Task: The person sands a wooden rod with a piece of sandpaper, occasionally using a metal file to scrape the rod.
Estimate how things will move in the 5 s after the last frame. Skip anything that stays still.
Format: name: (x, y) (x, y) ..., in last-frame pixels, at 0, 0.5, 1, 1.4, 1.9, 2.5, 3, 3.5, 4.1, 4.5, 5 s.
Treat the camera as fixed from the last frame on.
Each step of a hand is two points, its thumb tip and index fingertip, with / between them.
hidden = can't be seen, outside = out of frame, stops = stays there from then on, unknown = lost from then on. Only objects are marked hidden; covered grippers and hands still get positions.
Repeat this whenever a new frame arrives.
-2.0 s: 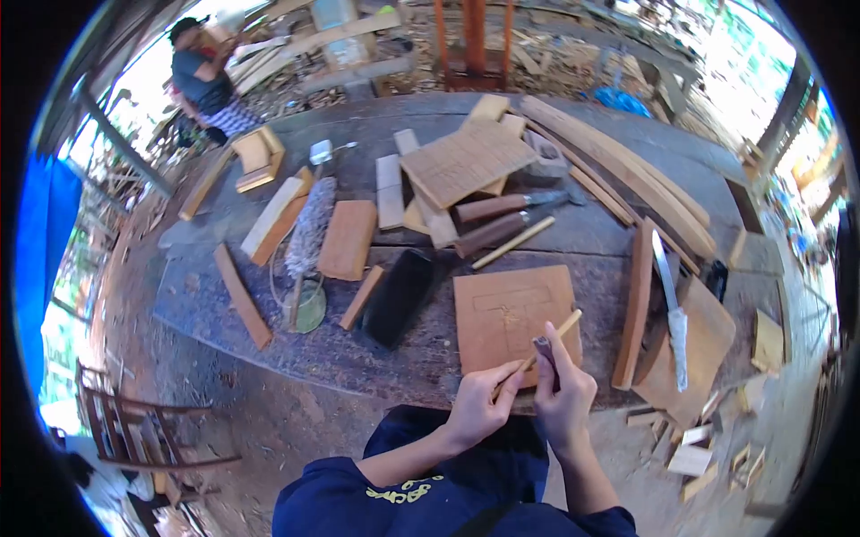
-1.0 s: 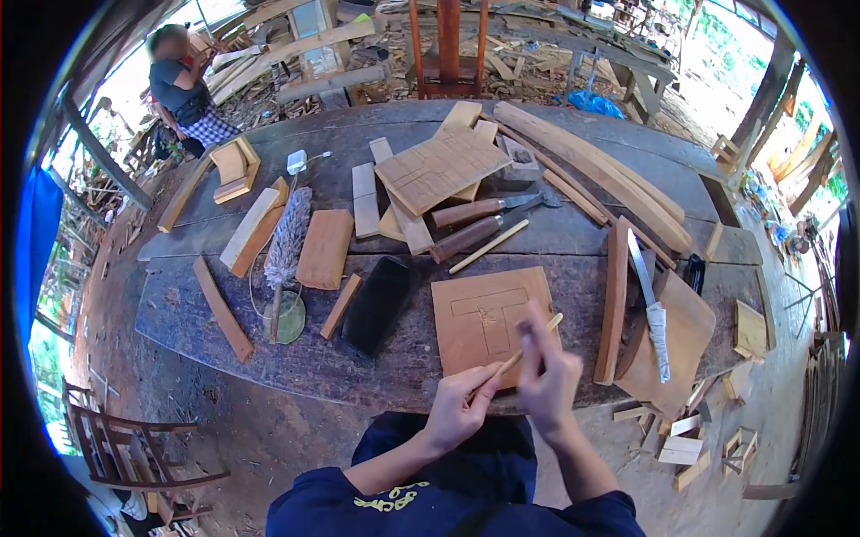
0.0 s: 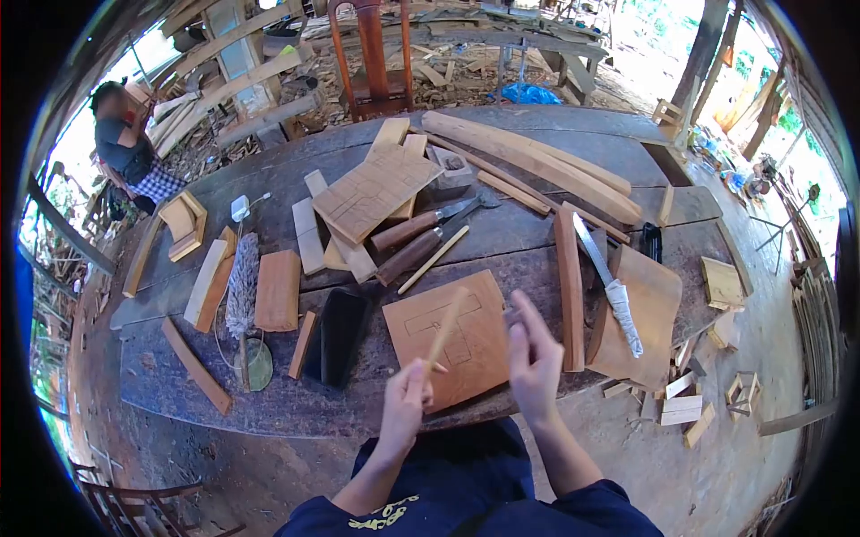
thin pale wooden rod: (442, 337) (478, 350) (481, 365) (479, 371) (479, 377) (437, 322) (430, 270) (430, 267) (431, 275) stops
thin pale wooden rod: (434, 260) (434, 260) (434, 260) (434, 260) (434, 260) (434, 260) (434, 260) (434, 260) (441, 269) stops
folded dark sandpaper: (517, 329) (474, 368) (520, 326) (486, 358) (515, 331) (588, 324) (529, 347) stops
left hand: (419, 361)/(442, 373) (455, 385)/(458, 389) (464, 390)/(463, 390) (467, 396)/(466, 394) (471, 399)/(469, 395) (420, 352)/(420, 346) (426, 273)/(421, 260) (433, 274)/(424, 267) (452, 275)/(422, 263) (438, 276)/(424, 269) (440, 273)/(422, 273)
right hand: (514, 325)/(521, 292) (477, 372)/(470, 337) (513, 328)/(520, 292) (485, 362)/(486, 328) (504, 338)/(505, 304) (584, 321)/(589, 297) (530, 345)/(535, 320) stops

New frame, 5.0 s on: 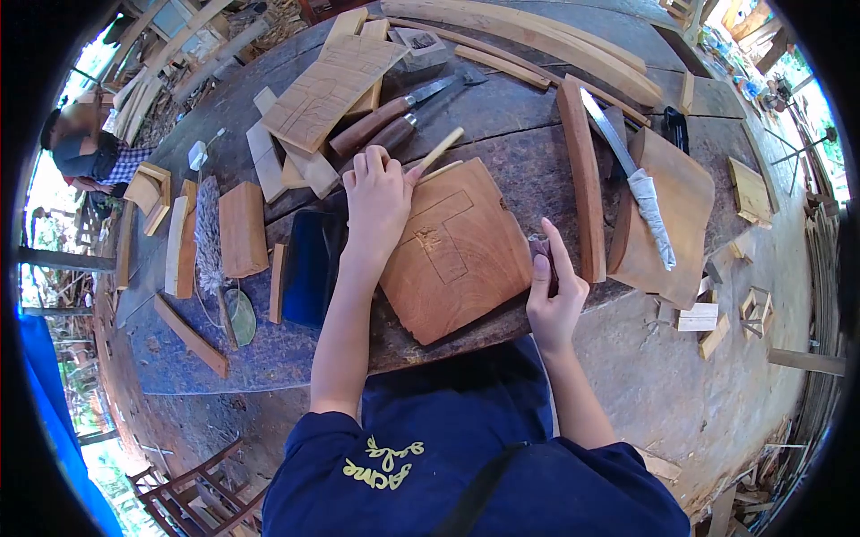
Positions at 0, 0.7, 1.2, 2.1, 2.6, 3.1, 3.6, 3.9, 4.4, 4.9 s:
thin pale wooden rod: (417, 169) (437, 301) (442, 300) (432, 310) (410, 319) (371, 315) (431, 240) (437, 281) (427, 319) (429, 308)
folded dark sandpaper: (543, 260) (506, 244) (475, 235) (467, 244) (483, 248) (527, 269) (534, 275) (521, 266) (470, 258) (431, 294)
left hand: (417, 168)/(396, 172) (431, 325)/(429, 302) (437, 326)/(433, 303) (437, 329)/(417, 329) (396, 347)/(391, 335) (402, 273)/(411, 268) (435, 261)/(436, 253) (438, 302)/(441, 288) (428, 344)/(446, 336) (427, 337)/(440, 354)
right hand: (540, 254)/(546, 219) (499, 243)/(494, 215) (476, 247)/(466, 219) (468, 248)/(453, 223) (478, 248)/(463, 227) (522, 266)/(517, 236) (528, 268)/(524, 234) (513, 266)/(519, 250) (459, 256)/(469, 246) (441, 309)/(433, 295)

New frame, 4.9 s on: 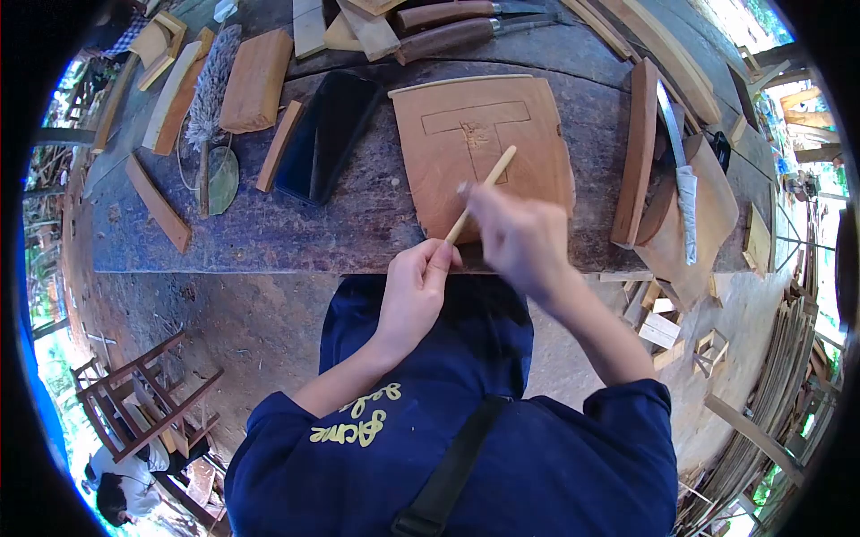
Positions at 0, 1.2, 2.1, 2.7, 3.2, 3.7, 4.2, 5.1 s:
thin pale wooden rod: (470, 208) (471, 203) (480, 213) (482, 209) (477, 208) (486, 204) (485, 201) (489, 191)
folded dark sandpaper: (472, 196) (514, 151) (505, 182) (478, 209) (543, 160) (465, 209) (531, 171) (468, 199)
left hand: (447, 244)/(452, 268) (454, 234)/(453, 259) (463, 250)/(460, 250) (441, 244)/(445, 253) (441, 239)/(440, 236) (444, 236)/(443, 231) (443, 237)/(441, 238) (436, 223)/(432, 251)
right hand: (477, 215)/(473, 197) (508, 155)/(507, 150) (500, 182)/(504, 182) (491, 224)/(481, 204) (534, 169)/(530, 156) (483, 233)/(470, 212) (529, 177)/(523, 163) (485, 220)/(471, 201)

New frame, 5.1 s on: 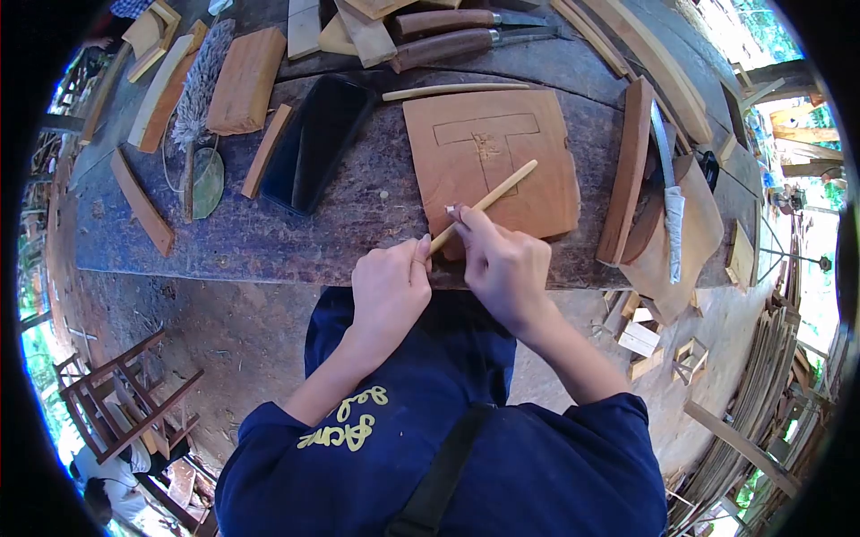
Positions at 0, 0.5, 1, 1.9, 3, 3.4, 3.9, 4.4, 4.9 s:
thin pale wooden rod: (478, 208) (467, 214) (468, 213) (474, 206) (474, 209) (469, 202) (462, 201) (465, 199) (462, 189)
folded dark sandpaper: (458, 216) (534, 174) (524, 168) (457, 213) (441, 227) (451, 212) (526, 157) (488, 189) (572, 146)
left hand: (425, 238)/(419, 265) (421, 232)/(416, 263) (426, 250)/(425, 253) (428, 247)/(419, 263) (431, 247)/(418, 269) (413, 230)/(413, 272) (408, 218)/(408, 267) (410, 219)/(411, 267) (415, 221)/(410, 223)
right hand: (474, 237)/(461, 218) (528, 168)/(526, 162) (518, 168)/(518, 166) (472, 224)/(463, 210) (460, 245)/(449, 231) (469, 225)/(457, 212) (519, 163)/(512, 151) (488, 190)/(484, 186) (558, 140)/(555, 135)

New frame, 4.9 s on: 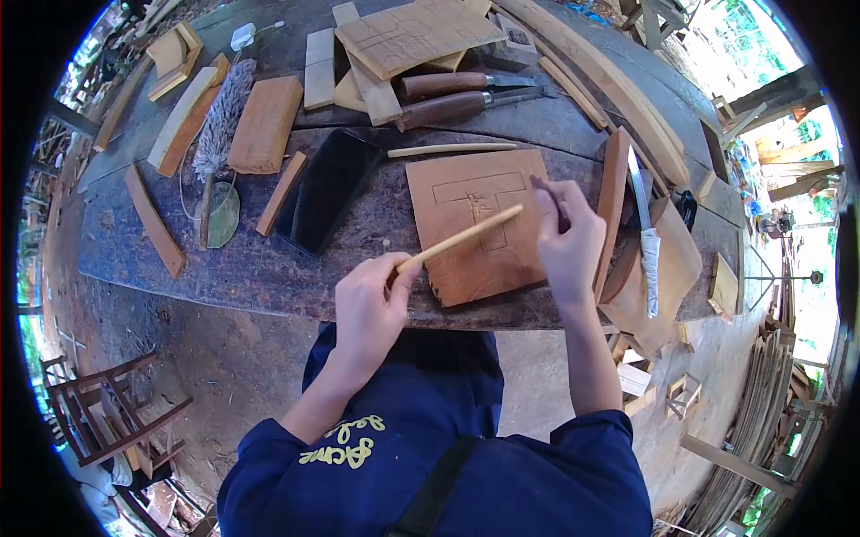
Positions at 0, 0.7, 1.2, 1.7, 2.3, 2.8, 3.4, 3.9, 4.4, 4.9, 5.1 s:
thin pale wooden rod: (456, 239) (469, 257) (473, 258) (467, 259) (478, 240) (492, 211) (492, 277) (474, 270) (481, 283) (481, 282) (502, 285)
folded dark sandpaper: (551, 200) (430, 271) (438, 272) (500, 247) (558, 256) (549, 274) (543, 241) (472, 267) (544, 228) (501, 261) (548, 229)
left hand: (414, 265)/(410, 268) (418, 286)/(418, 272) (416, 290)/(418, 277) (415, 286)/(415, 275) (419, 243)/(405, 243) (479, 226)/(478, 221) (461, 299)/(465, 309) (445, 290)/(452, 298) (457, 305)/(462, 309) (464, 308)/(463, 294) (465, 306)/(468, 295)
right hand: (539, 195)/(536, 191) (430, 276)/(429, 263) (439, 269)/(440, 260) (495, 234)/(498, 232) (553, 249)/(553, 247) (547, 272)/(544, 268) (537, 242)/(543, 221) (473, 275)/(472, 252) (531, 231)/(529, 210) (510, 253)/(509, 235) (542, 226)/(543, 211)

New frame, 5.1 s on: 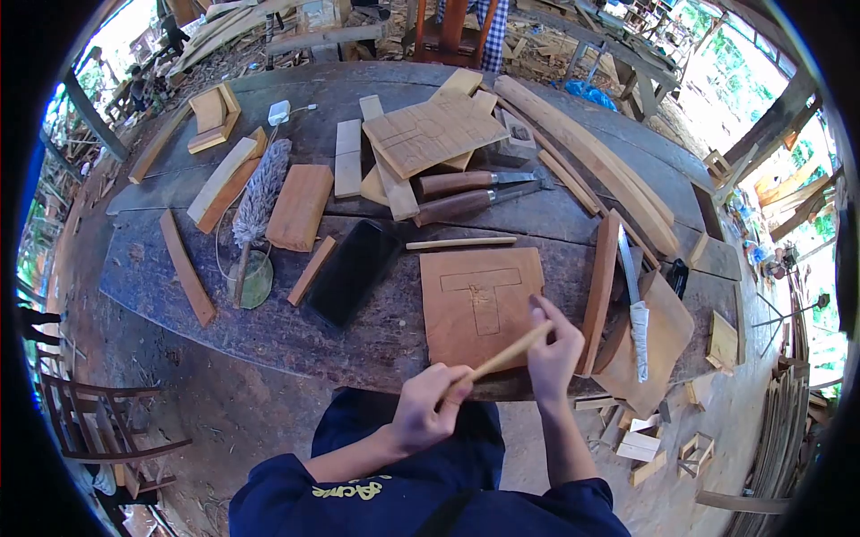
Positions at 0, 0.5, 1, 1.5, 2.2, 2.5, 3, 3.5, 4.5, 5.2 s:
thin pale wooden rod: (499, 360) (506, 352) (491, 371) (477, 372) stops
folded dark sandpaper: (540, 311) (529, 335) (547, 327) (504, 320) (515, 313) (508, 320) (481, 348) (504, 315) (532, 312) (544, 303)
left hand: (467, 377)/(470, 368) (483, 365)/(489, 390) (489, 370)/(496, 396) (472, 371)/(473, 391) (475, 370)/(475, 389) (471, 369)/(472, 389) (471, 372)/(474, 389) (467, 367)/(473, 387) (469, 368)/(473, 387) (471, 374)/(474, 389)
right hand: (535, 310)/(536, 296) (530, 338)/(532, 314) (542, 326)/(543, 307) (503, 325)/(502, 307) (511, 326)/(511, 305) (511, 324)/(508, 306) (487, 354)/(481, 336) (507, 321)/(503, 305) (525, 317)/(526, 300) (634, 321)/(656, 308)

